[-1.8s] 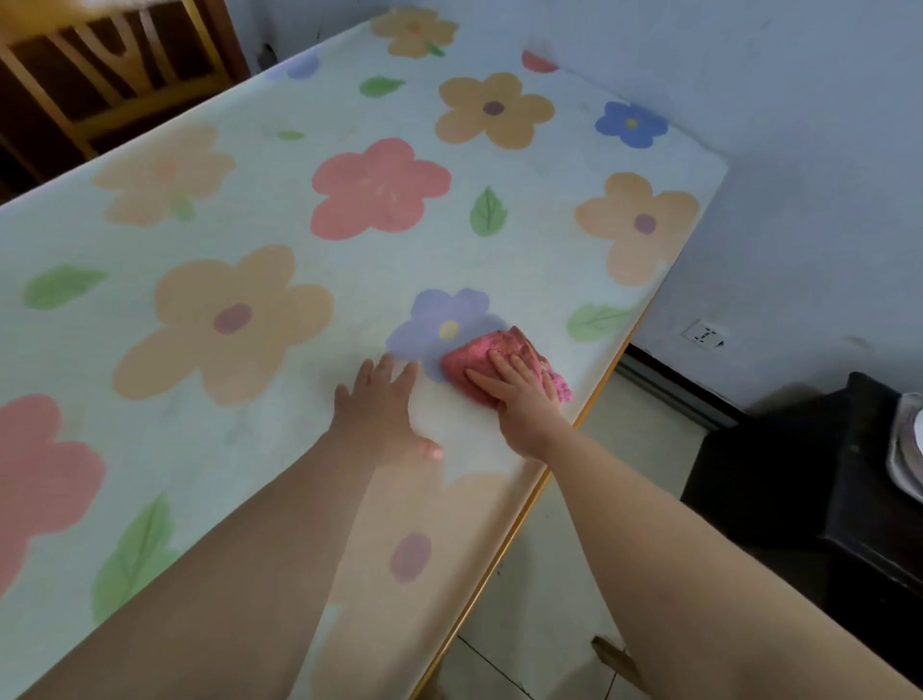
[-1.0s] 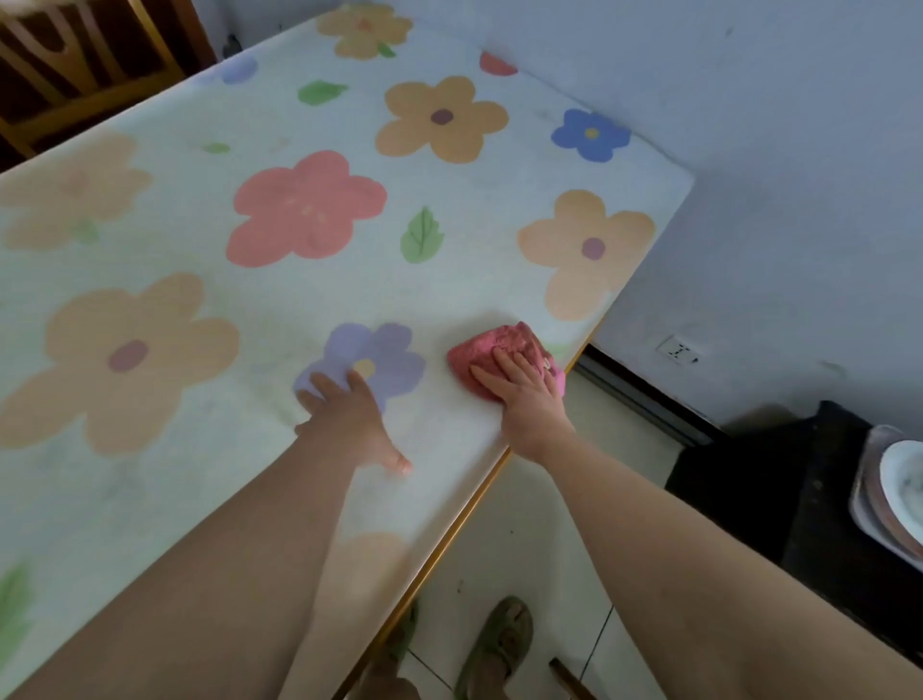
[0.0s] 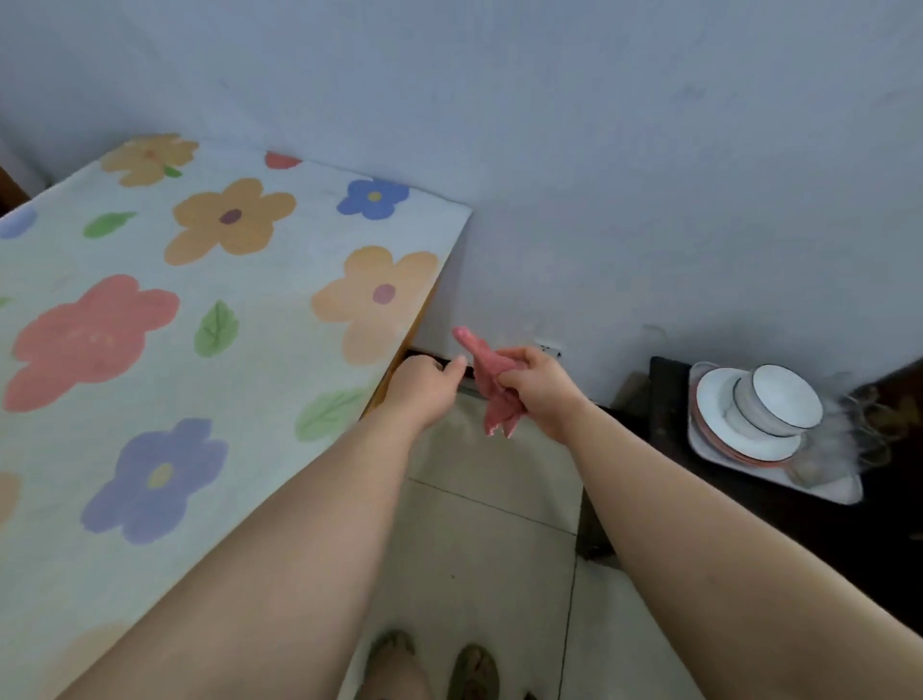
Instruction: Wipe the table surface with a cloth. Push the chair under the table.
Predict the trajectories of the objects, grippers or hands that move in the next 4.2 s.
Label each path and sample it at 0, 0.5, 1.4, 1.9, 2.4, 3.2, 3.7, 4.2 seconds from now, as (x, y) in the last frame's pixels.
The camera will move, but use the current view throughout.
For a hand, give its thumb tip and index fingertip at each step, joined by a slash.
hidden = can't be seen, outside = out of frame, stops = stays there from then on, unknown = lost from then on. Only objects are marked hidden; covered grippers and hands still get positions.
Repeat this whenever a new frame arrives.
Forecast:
pink cloth: (493, 382) (578, 397) (703, 498) stops
left hand: (462, 355)/(445, 381) (585, 370)/(595, 376) (707, 469)/(706, 473) (632, 386)/(612, 389) (412, 384)/(423, 392) outside unknown
right hand: (498, 382)/(496, 364) (610, 389)/(610, 383) (763, 491)/(781, 485) (695, 415)/(683, 419) (512, 380)/(501, 374) outside unknown

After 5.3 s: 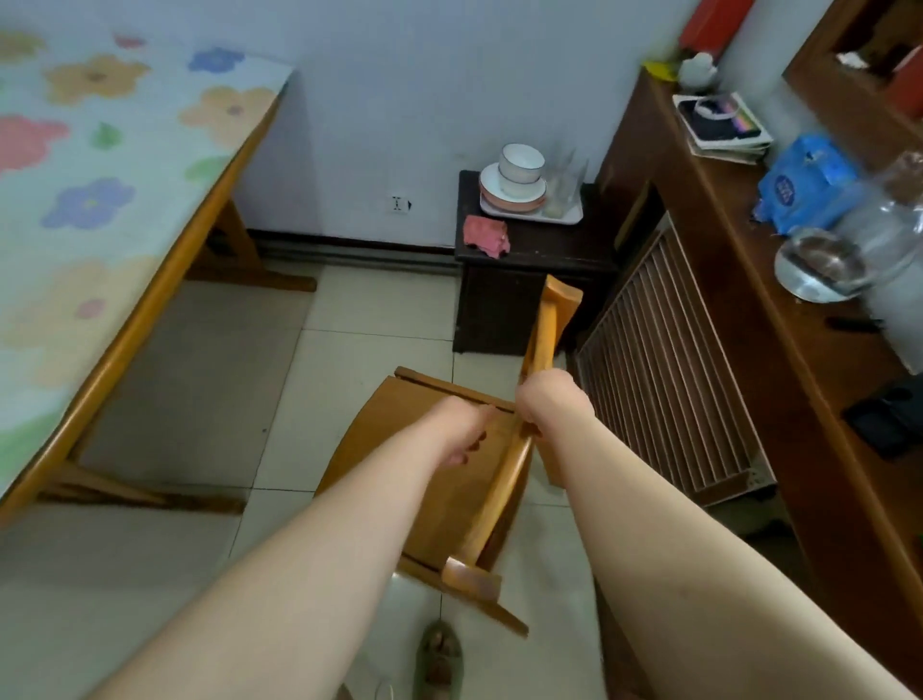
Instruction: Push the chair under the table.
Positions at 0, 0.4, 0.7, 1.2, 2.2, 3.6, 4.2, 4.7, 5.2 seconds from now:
wooden chair: (476, 483) (432, 457) (414, 453) (410, 444) (336, 396) (287, 384) (274, 376) (280, 366) (288, 366)
left hand: (496, 408)/(494, 423) (386, 368)/(378, 399) (353, 355)/(348, 401) (329, 339)/(328, 392) (205, 270)/(210, 326) (217, 258)/(212, 324) (191, 265)/(201, 326) (213, 281)/(213, 323) (232, 309)/(237, 329)
right hand: (528, 395)/(539, 398) (388, 331)/(421, 336) (363, 309)/(378, 322) (346, 294)/(370, 311) (252, 251)/(266, 246) (226, 229)/(251, 243) (231, 234)/(237, 233) (243, 232)/(252, 232) (265, 244)/(271, 243)

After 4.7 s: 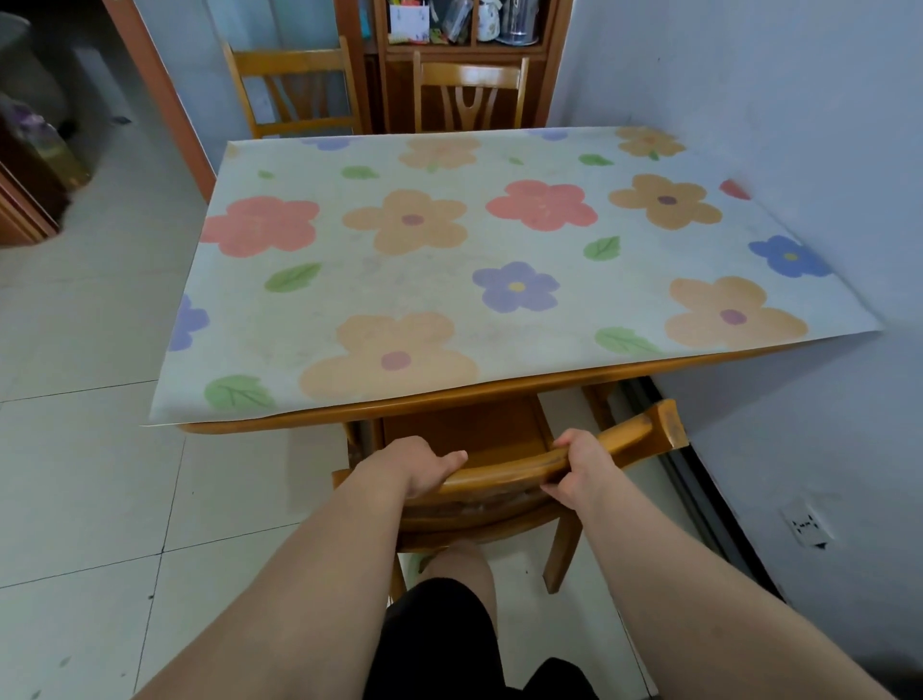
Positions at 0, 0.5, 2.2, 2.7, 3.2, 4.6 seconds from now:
left hand: (462, 449)/(428, 464) (452, 474)/(435, 489) (357, 359)/(339, 399) (16, 219)/(31, 253) outside outside
right hand: (545, 443)/(560, 444) (550, 469)/(564, 467) (453, 334)/(467, 336) (141, 212)/(175, 218) outside outside

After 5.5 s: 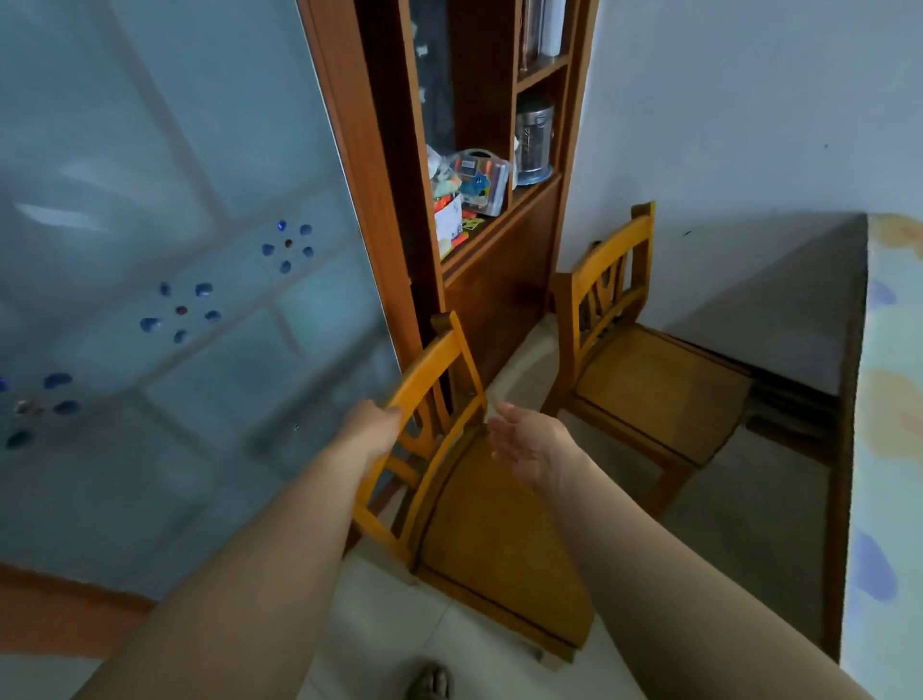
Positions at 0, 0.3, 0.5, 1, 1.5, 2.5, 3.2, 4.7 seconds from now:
wooden chair: (461, 498) (451, 488) (452, 483) (463, 483) (533, 480) (620, 519) (680, 569) (622, 560)
left hand: (398, 402)/(384, 412) (382, 400)/(376, 414) (390, 404)/(387, 420) (408, 402)/(408, 415) (512, 403)/(494, 425) (699, 451)/(653, 436) (809, 493)/(765, 480) (629, 503)/(615, 496)
right hand: (501, 413)/(491, 415) (459, 401)/(453, 405) (456, 407)/(451, 409) (475, 445)/(468, 449) (489, 465)/(490, 476) (640, 522)/(634, 544) (797, 532)/(760, 576) (588, 535)/(591, 566)

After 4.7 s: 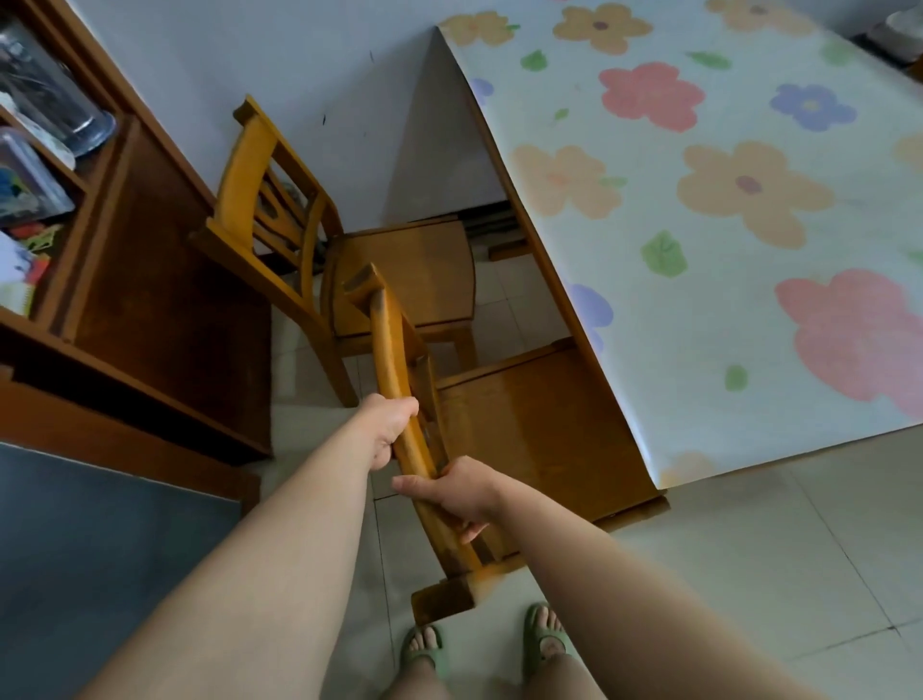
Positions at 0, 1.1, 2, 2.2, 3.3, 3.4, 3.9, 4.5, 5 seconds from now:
wooden chair: (469, 440) (476, 425) (558, 350) stops
wooden chair: (339, 267) (339, 267) (339, 267) (339, 267) (306, 230) (313, 237) (329, 254) (356, 234) (416, 216)
left hand: (416, 408)/(404, 410) (420, 385)/(408, 386) (246, 221)/(250, 246) (176, 179)/(196, 201) (182, 130)/(185, 134) (192, 136)/(206, 150) (228, 175)/(233, 193) (263, 145)/(272, 174) (364, 91)/(362, 132)
right hand: (393, 477)/(425, 492) (399, 446)/(426, 464) (391, 233)/(385, 275) (336, 192)/(344, 237) (285, 158)/(290, 192) (290, 162)/(295, 194) (310, 188)/(314, 214) (278, 181)/(292, 211) (351, 129)/(373, 163)

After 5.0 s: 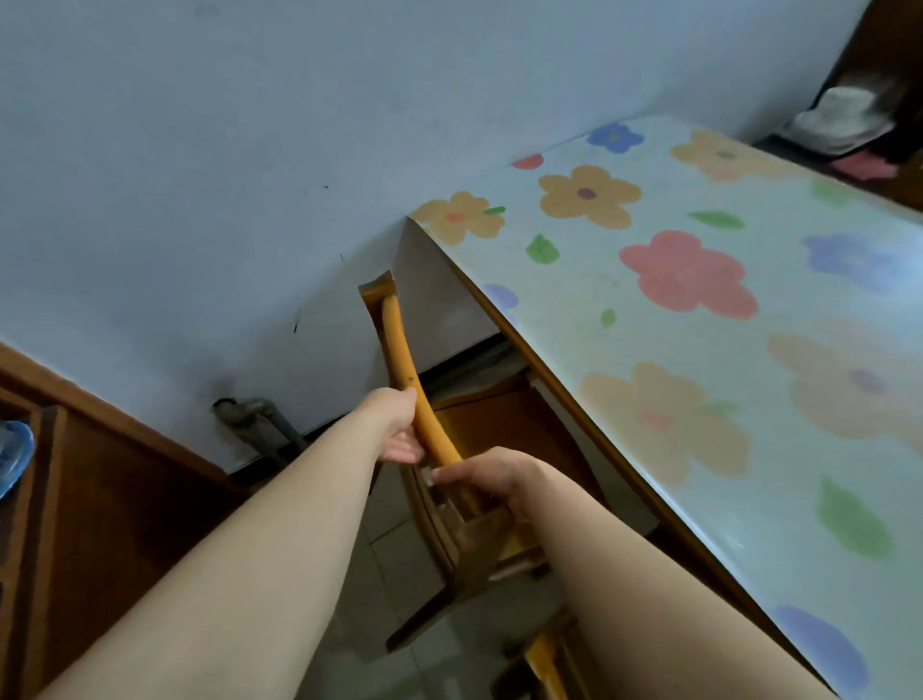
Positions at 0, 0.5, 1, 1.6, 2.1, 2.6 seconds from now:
wooden chair: (461, 455) (475, 448) (483, 438) (486, 433) (463, 446) (450, 449)
left hand: (413, 392)/(412, 430) (483, 356)/(463, 373) (493, 361)/(480, 363) (483, 387)/(473, 390) (442, 406)/(428, 409) (414, 417)/(402, 419)
right hand: (429, 476)/(453, 489) (481, 453)/(498, 462) (508, 442)/(516, 441) (508, 468)/(510, 459) (445, 485)/(466, 483) (426, 493)/(447, 487)

